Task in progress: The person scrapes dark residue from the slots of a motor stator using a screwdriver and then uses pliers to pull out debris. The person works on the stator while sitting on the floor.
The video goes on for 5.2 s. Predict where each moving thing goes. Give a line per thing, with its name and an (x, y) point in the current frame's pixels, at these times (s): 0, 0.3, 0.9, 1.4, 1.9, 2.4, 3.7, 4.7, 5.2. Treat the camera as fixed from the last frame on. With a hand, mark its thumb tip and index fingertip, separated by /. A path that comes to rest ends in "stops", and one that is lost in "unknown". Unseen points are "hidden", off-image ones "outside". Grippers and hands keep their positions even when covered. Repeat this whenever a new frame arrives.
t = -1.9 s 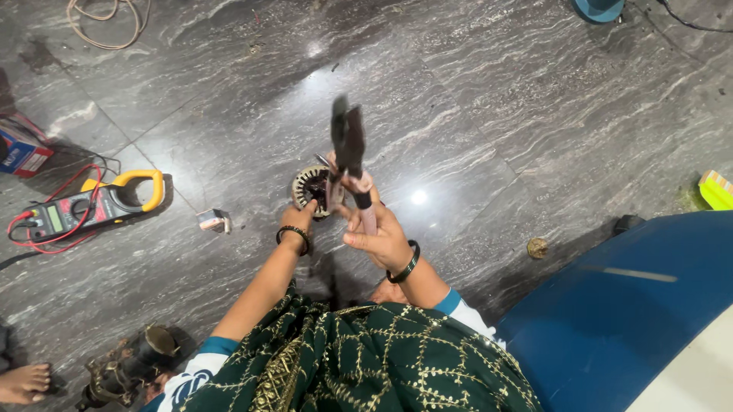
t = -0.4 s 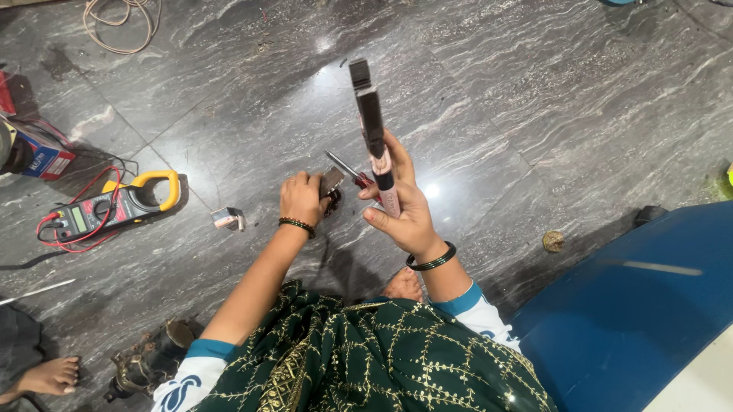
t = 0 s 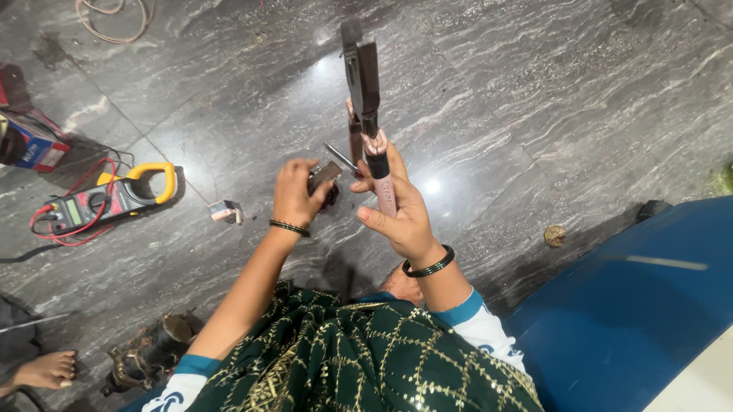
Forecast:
pink-handled pliers: (369, 126) (374, 134) (349, 175) (355, 189) (368, 199) (350, 214) (343, 218) (362, 225) (362, 224)
motor stator with dark windings: (322, 181) (315, 195) (315, 195) (315, 195) (313, 186) (309, 174) (314, 179) (324, 180) (323, 178)
left hand: (330, 184)/(317, 159) (334, 166)/(338, 139) (336, 188)/(353, 173) (346, 198)/(347, 183) (308, 193)/(300, 169) (308, 175)/(293, 153) (308, 192)/(298, 168) (323, 195)/(315, 169) (317, 197)/(309, 177)
right hand: (359, 212)/(357, 186) (363, 245)/(361, 211) (375, 279)/(360, 252) (375, 261)/(357, 210) (381, 251)/(364, 227) (362, 262)/(349, 239) (360, 265)/(351, 234) (374, 256)/(362, 234) (374, 251)/(368, 231)

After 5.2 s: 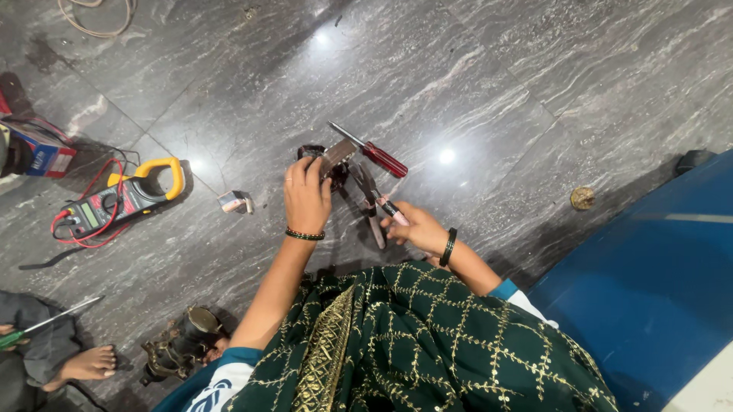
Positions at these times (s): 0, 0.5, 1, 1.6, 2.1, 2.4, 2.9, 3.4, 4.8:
pink-handled pliers: (376, 203) (369, 191) (372, 189) (368, 186) (369, 178) (370, 189) (383, 174) (395, 146) (380, 179)
left hand: (327, 179)/(317, 159) (380, 201)/(379, 192) (390, 200)/(395, 189) (375, 199)/(384, 197) (370, 181)/(380, 182) (370, 181)/(378, 179) (382, 186)/(387, 191) (349, 174)/(343, 165) (315, 170)/(310, 140)
right hand: (390, 228)/(382, 208) (384, 209)/(380, 208) (380, 210)/(377, 199) (375, 211)/(377, 195) (377, 212)/(378, 179) (384, 225)/(398, 170) (416, 182)/(422, 172) (418, 168)/(426, 160) (392, 216)/(402, 211)

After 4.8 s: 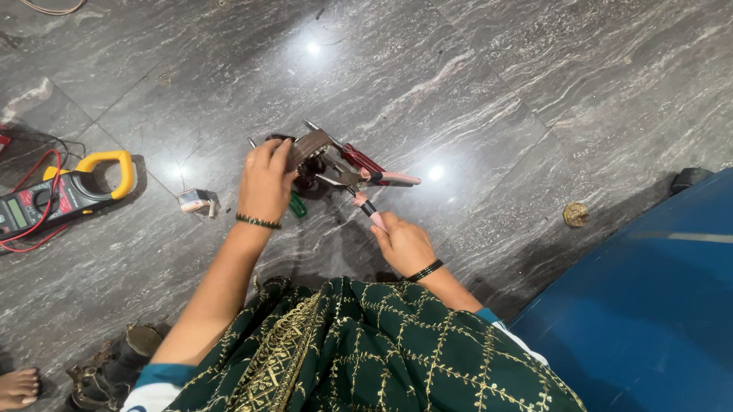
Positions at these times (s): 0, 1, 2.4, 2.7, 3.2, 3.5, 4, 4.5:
left hand: (292, 176)/(287, 143) (356, 207)/(368, 210) (344, 208)/(359, 210) (344, 206)/(361, 208) (353, 205)/(366, 207) (356, 204)/(368, 209) (355, 206)/(364, 203) (363, 208)/(363, 206)
right hand: (374, 228)/(385, 223) (390, 202)/(393, 193) (369, 196)/(376, 200) (370, 196)/(376, 200) (367, 192)/(366, 205) (366, 192)/(361, 205) (350, 241)/(365, 206) (367, 244)/(362, 208)

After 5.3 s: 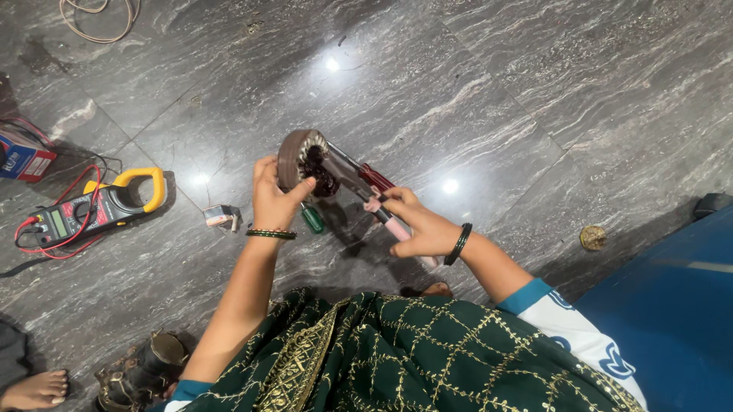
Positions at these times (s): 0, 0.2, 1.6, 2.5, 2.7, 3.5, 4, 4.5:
pink-handled pliers: (373, 204) (365, 200) (362, 177) (372, 175) (373, 185) (371, 194) (380, 184) (378, 172)
motor stator with dark windings: (306, 164) (307, 151) (299, 133) (317, 128) (320, 132) (329, 155) (331, 165) (270, 163)
left hand: (312, 182)/(293, 167) (315, 175)/(295, 157) (309, 158)/(287, 132) (322, 159)/(305, 132) (320, 164)/(307, 134) (316, 162)/(310, 152) (302, 167)/(311, 152) (260, 154)/(249, 150)
right hand: (397, 253)/(371, 207) (387, 254)/(360, 201) (384, 229)/(364, 182) (391, 220)/(367, 190) (389, 234)/(360, 193) (390, 235)/(380, 210) (410, 209)/(396, 193) (403, 202)/(397, 190)

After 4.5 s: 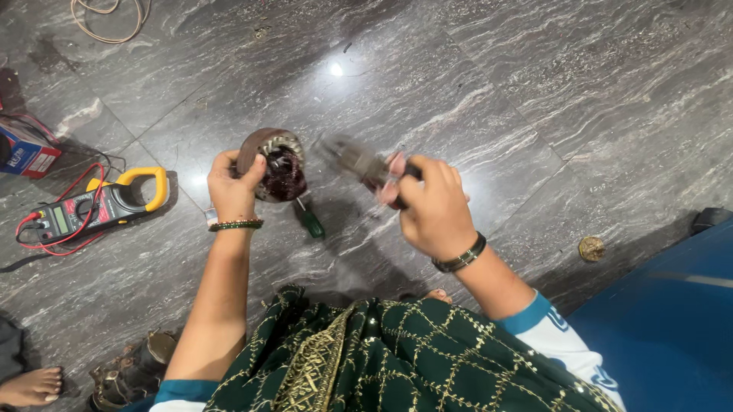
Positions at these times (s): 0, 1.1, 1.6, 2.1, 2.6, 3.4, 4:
pink-handled pliers: (380, 177) (398, 191) (417, 165) stops
motor stator with dark windings: (273, 166) (337, 196) (340, 196) (335, 188) (343, 196) (328, 203) (336, 198)
green-handled screwdriver: (305, 213) (305, 213) (305, 213) (319, 233) (413, 188) (388, 220) (371, 237)
left hand: (263, 157)/(252, 152) (331, 221)/(345, 198) (330, 212)/(353, 197) (317, 206)/(335, 176) (335, 225)/(352, 213) (313, 219)/(303, 207) (326, 200)/(307, 200)
right hand: (403, 208)/(398, 196) (407, 223)/(409, 206) (393, 205)/(392, 202) (333, 242)/(326, 229) (412, 213)/(413, 195) (389, 227)/(396, 213) (381, 252)/(390, 243)

